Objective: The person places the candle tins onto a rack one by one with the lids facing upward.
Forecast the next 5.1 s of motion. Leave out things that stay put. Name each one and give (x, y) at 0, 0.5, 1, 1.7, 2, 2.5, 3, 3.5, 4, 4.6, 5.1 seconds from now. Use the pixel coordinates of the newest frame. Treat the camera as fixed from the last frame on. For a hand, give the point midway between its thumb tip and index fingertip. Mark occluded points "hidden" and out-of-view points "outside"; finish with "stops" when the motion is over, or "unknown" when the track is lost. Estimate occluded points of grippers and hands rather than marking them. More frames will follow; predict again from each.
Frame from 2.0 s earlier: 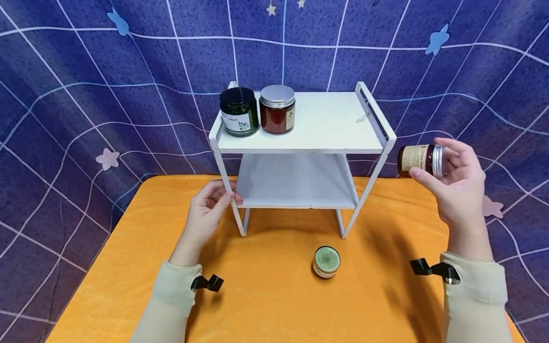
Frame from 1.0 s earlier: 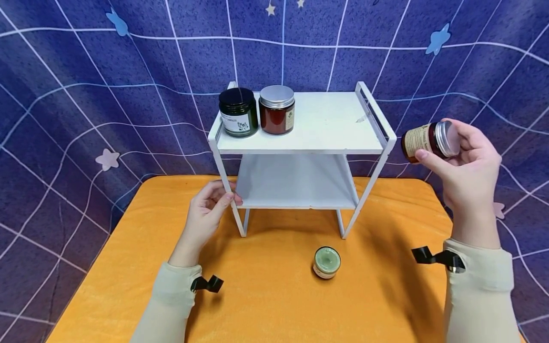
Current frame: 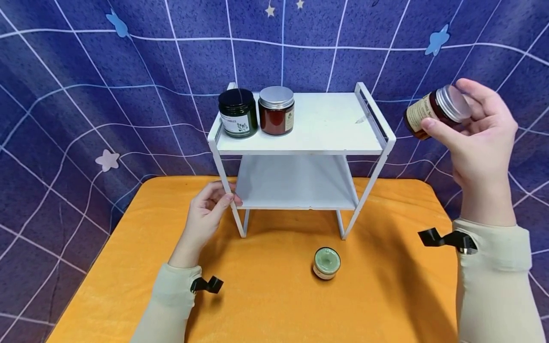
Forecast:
amber candle jar with silver lid: (437, 111) (430, 103) (412, 99) (374, 97) (354, 101) (340, 103) (330, 105) (320, 108) (318, 110) stops
right hand: (434, 106) (427, 99) (407, 94) (365, 90) (344, 95) (330, 100) (318, 99) (307, 104) (304, 104) stops

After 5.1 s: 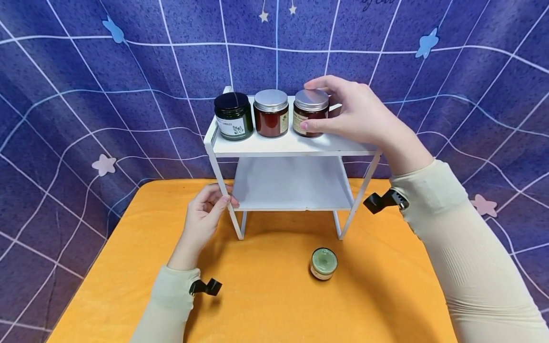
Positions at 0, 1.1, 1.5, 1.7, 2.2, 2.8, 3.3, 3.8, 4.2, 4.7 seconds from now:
right hand: (297, 108) (317, 108) (331, 103) (346, 100) (376, 116) (389, 150) (383, 187) (368, 207) (347, 225) (321, 246)

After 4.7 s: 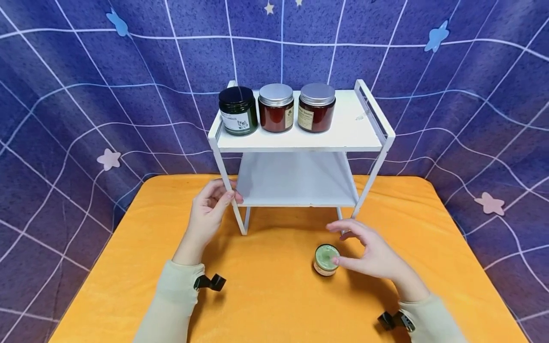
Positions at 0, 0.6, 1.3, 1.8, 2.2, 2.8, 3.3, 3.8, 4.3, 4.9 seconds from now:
green candle jar with black lid: (326, 259) (326, 259) (326, 259) (327, 259) (327, 259) (328, 259) (329, 258) (333, 250) (336, 247) (351, 243)
right hand: (325, 243) (318, 252) (317, 258) (316, 260) (317, 260) (318, 262) (318, 260) (322, 252) (326, 249) (339, 246)

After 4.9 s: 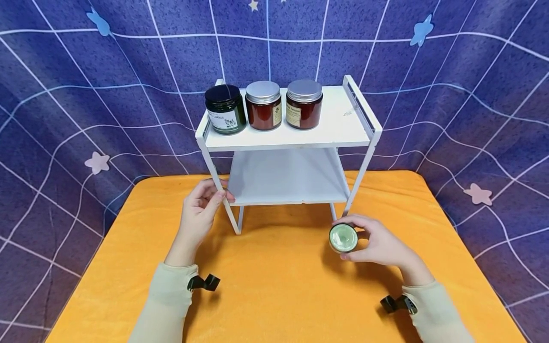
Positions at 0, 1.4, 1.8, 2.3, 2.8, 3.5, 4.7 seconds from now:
green candle jar with black lid: (342, 238) (372, 212) (380, 200) (385, 186) (389, 171) (397, 153) (404, 135)
right hand: (332, 242) (362, 215) (370, 203) (375, 188) (383, 174) (389, 155) (402, 135)

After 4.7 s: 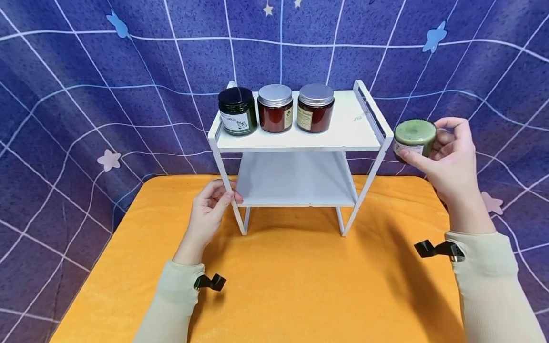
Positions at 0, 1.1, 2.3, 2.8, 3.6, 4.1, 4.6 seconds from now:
green candle jar with black lid: (414, 140) (417, 135) (418, 130) (418, 125) (420, 112) (420, 98) (412, 90)
right hand: (412, 141) (408, 133) (413, 125) (418, 120) (425, 109) (423, 96) (414, 86)

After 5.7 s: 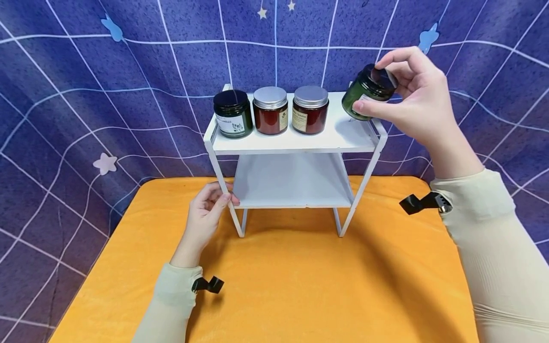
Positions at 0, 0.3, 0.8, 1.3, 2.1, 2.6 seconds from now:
green candle jar with black lid: (369, 92) (361, 94) (354, 101) (351, 104) (349, 109) (349, 109)
right hand: (362, 88) (353, 90) (344, 97) (341, 101) stops

